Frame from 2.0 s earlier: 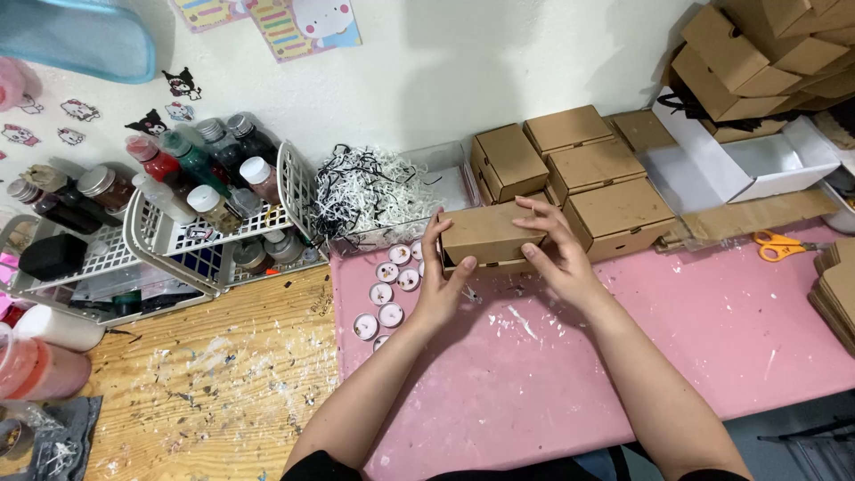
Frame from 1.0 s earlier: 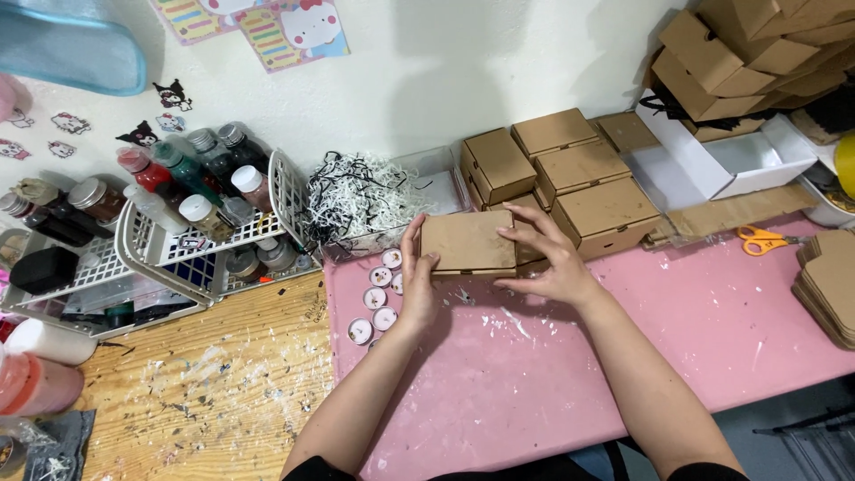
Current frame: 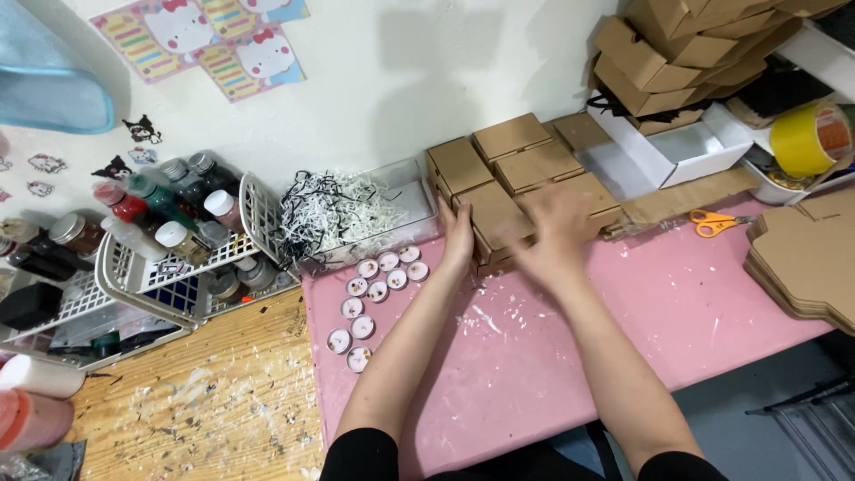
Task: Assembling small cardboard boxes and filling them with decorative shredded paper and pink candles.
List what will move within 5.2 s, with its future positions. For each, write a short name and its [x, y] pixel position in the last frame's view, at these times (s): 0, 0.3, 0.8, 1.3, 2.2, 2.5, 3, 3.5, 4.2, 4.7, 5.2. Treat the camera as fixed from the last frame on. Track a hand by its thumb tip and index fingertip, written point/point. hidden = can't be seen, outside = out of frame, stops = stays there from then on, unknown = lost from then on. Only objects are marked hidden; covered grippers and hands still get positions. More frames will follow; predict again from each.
die-cut cardboard box blank: [808, 254] [808, 254] [808, 254] [808, 254] outside outside outside [852, 256] [854, 258] [852, 256] [836, 254]
stack of flat cardboard blanks: [804, 265] [804, 265] [804, 265] [804, 265] outside outside outside outside outside [749, 277] [749, 277]
left hand: [464, 201]/[439, 195] [461, 199]/[441, 189] [461, 194]/[438, 190] [569, 277]/[570, 243] [722, 292]/[731, 289] [724, 270]/[725, 261] [733, 260]/[736, 258] [726, 243]/[732, 239] [713, 242]/[721, 244] [708, 251]/[719, 255] [727, 252]/[743, 268]
right hand: [498, 231]/[520, 198] [579, 197]/[597, 171] [588, 187]/[597, 174] [643, 188]/[646, 175] [773, 259]/[790, 249] [771, 276]/[779, 256] [763, 275]/[773, 257] [735, 284]/[742, 268] [742, 284]/[749, 265] [748, 278]/[750, 264] [744, 291]/[738, 272]

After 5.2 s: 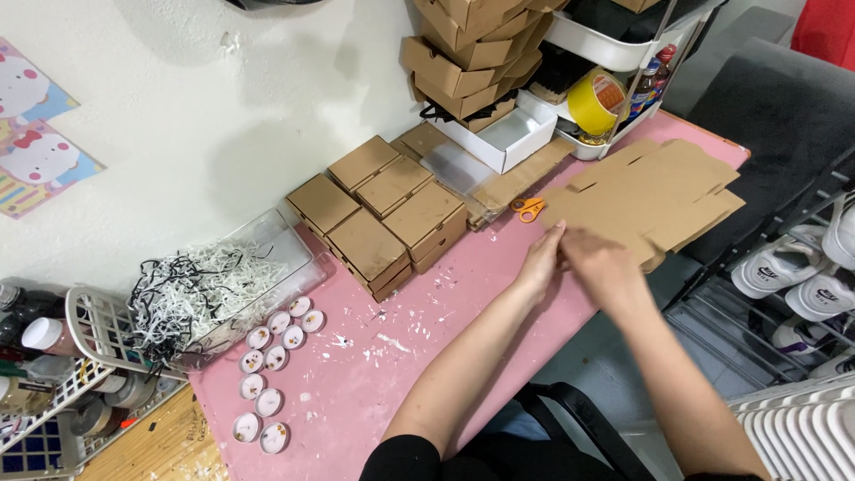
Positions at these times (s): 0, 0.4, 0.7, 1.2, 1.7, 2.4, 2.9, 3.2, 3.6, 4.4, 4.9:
die-cut cardboard box blank: [639, 198] [564, 251] [426, 252] [262, 322] [247, 309] [239, 255] [221, 266] [196, 272] [166, 264] [120, 270] [250, 253]
left hand: [560, 224]/[576, 232] [475, 251]/[490, 254] [315, 282]/[335, 291] [227, 331]/[254, 296] [182, 357]/[243, 300] [287, 331]/[295, 324] [255, 324]/[257, 311] [225, 325]/[226, 314] [230, 328]/[232, 315] [225, 333]/[222, 322] [243, 325]/[251, 307]
right hand: [575, 255]/[567, 241] [590, 247]/[593, 233] [531, 232]/[546, 197] [367, 343]/[353, 348] [352, 328]/[334, 329] [379, 292]/[377, 286] [366, 300]/[360, 294] [360, 314]/[350, 305] [356, 338]/[351, 333] [348, 339]/[339, 329] [381, 317]/[376, 319]

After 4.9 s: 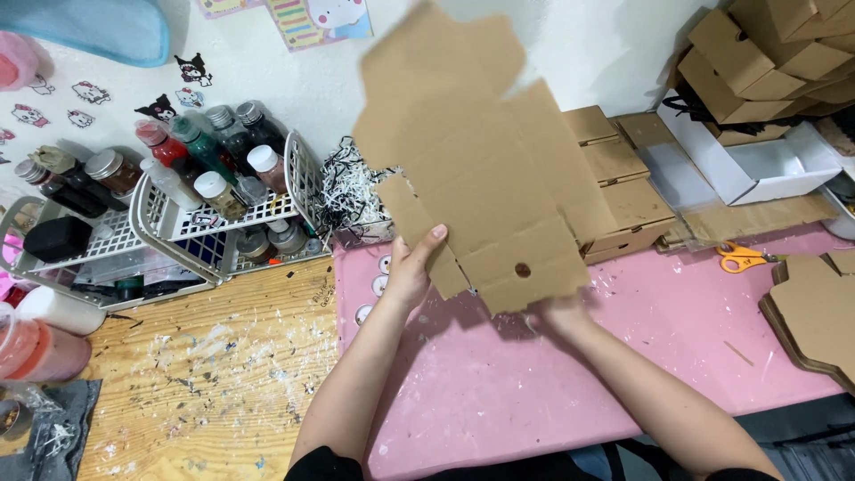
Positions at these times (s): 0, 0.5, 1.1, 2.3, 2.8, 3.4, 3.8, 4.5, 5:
die-cut cardboard box blank: [474, 167] [510, 165] [492, 175] [510, 215] [502, 215] [499, 196] [548, 169] [568, 218] [592, 253]
left hand: [438, 230]/[440, 216] [474, 262]/[475, 262] [465, 258]/[468, 253] [460, 252]/[467, 245] [450, 251]/[455, 238] [451, 251]/[452, 238] [473, 251]/[444, 221] [480, 269]/[458, 236] [483, 278]/[463, 242]
right hand: [531, 284]/[522, 283] [558, 260]/[558, 260] [557, 255]/[549, 255] [546, 273]/[545, 244] [537, 294]/[535, 270] [596, 256]/[553, 240] [560, 262]/[558, 264] [569, 286]/[533, 247] [558, 281]/[544, 245]

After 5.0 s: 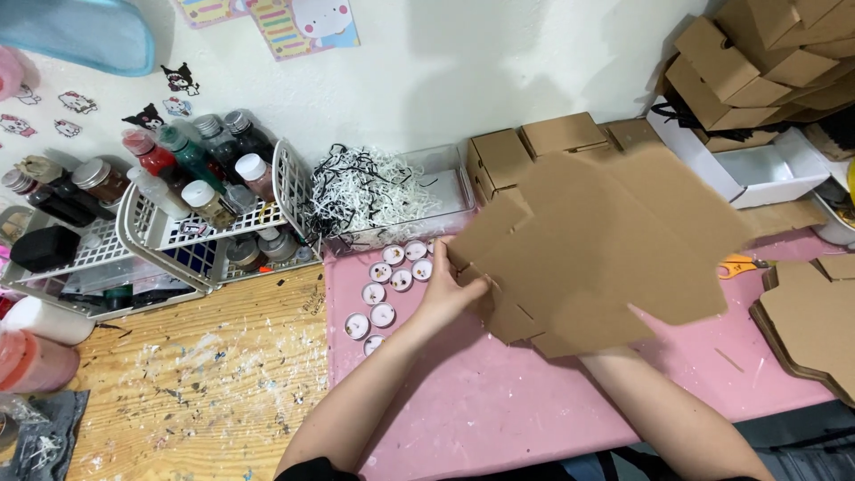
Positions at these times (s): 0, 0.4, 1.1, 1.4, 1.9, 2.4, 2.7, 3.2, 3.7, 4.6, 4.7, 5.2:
die-cut cardboard box blank: [594, 254] [552, 197] [503, 249] [503, 252] [499, 255] [498, 264] [520, 258] [521, 251] [519, 261] [524, 240] [529, 240] [535, 229]
left hand: [485, 280]/[465, 244] [465, 252]/[449, 235] [424, 335]/[422, 220] [445, 317]/[428, 256] [439, 304]/[423, 267] [421, 276]/[414, 253] [464, 286]/[441, 249] [467, 263]/[451, 232] [484, 279]/[455, 232] [475, 283]/[473, 204] [488, 283]/[477, 210] [493, 269]/[480, 258]
right hand: [561, 283]/[546, 246] [573, 269]/[561, 240] [550, 261]/[563, 208] [561, 266]/[562, 218] [565, 283]/[573, 206] [549, 290]/[576, 199] [574, 259]/[597, 202] [593, 328]/[593, 226] [561, 281]/[589, 243] [536, 283]/[564, 225] [544, 282]/[580, 221] [539, 272]/[608, 200]

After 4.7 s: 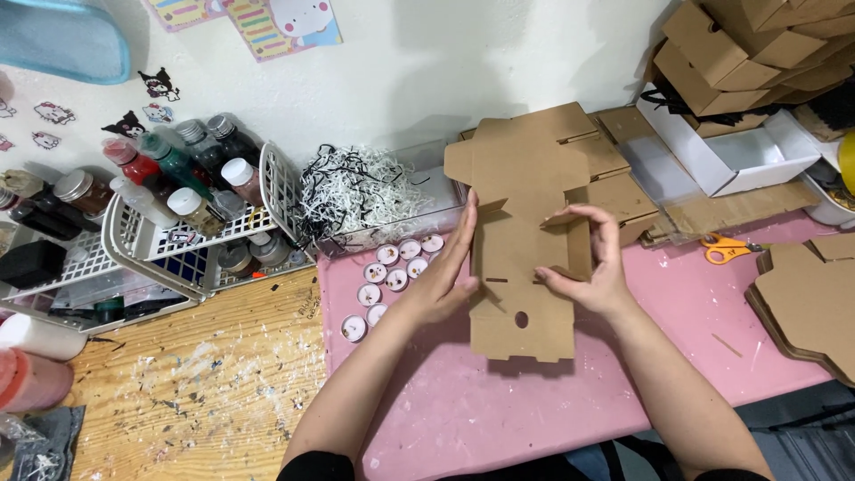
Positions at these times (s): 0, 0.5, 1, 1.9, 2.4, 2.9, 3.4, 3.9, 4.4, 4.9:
die-cut cardboard box blank: [524, 234] [529, 222] [532, 223] [536, 223] [525, 218] [519, 210] [521, 207] [527, 192] [525, 210] [523, 248]
left hand: [484, 278]/[470, 206] [489, 265]/[475, 254] [489, 266]/[484, 256] [481, 360]/[513, 262] [508, 279]/[475, 235] [492, 272]/[468, 275] [496, 270]/[472, 249] [498, 271]/[467, 220] [490, 266]/[466, 224] [470, 251]/[477, 248]
right hand: [541, 275]/[574, 211] [535, 266]/[601, 189] [538, 275]/[580, 199] [561, 256]/[600, 190] [562, 283]/[578, 206] [552, 283]/[564, 212] [546, 272]/[565, 229] [551, 260]/[608, 209] [541, 265]/[545, 250] [537, 264]/[534, 255]

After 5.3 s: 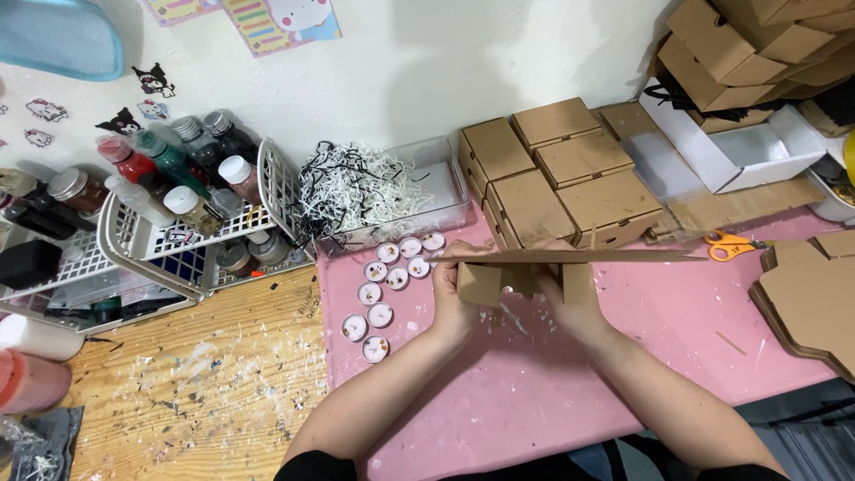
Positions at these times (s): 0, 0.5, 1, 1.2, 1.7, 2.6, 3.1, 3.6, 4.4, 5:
die-cut cardboard box blank: [525, 270] [527, 190] [515, 204] [511, 217] [510, 211] [470, 178] [508, 209] [512, 217] [540, 233] [533, 228]
left hand: [487, 262]/[484, 259] [500, 288]/[481, 238] [502, 299]/[463, 214] [503, 303]/[466, 226] [502, 303]/[461, 227] [473, 282]/[417, 209] [494, 308]/[457, 224] [499, 314]/[466, 228] [507, 317]/[489, 237] [513, 302]/[471, 221]
right hand: [535, 272]/[535, 260] [538, 281]/[547, 238] [526, 301]/[562, 210] [527, 306]/[553, 225] [523, 307]/[560, 210] [517, 306]/[506, 265] [537, 347]/[559, 215] [522, 318]/[550, 232] [576, 236]/[565, 233] [577, 238]/[564, 227]

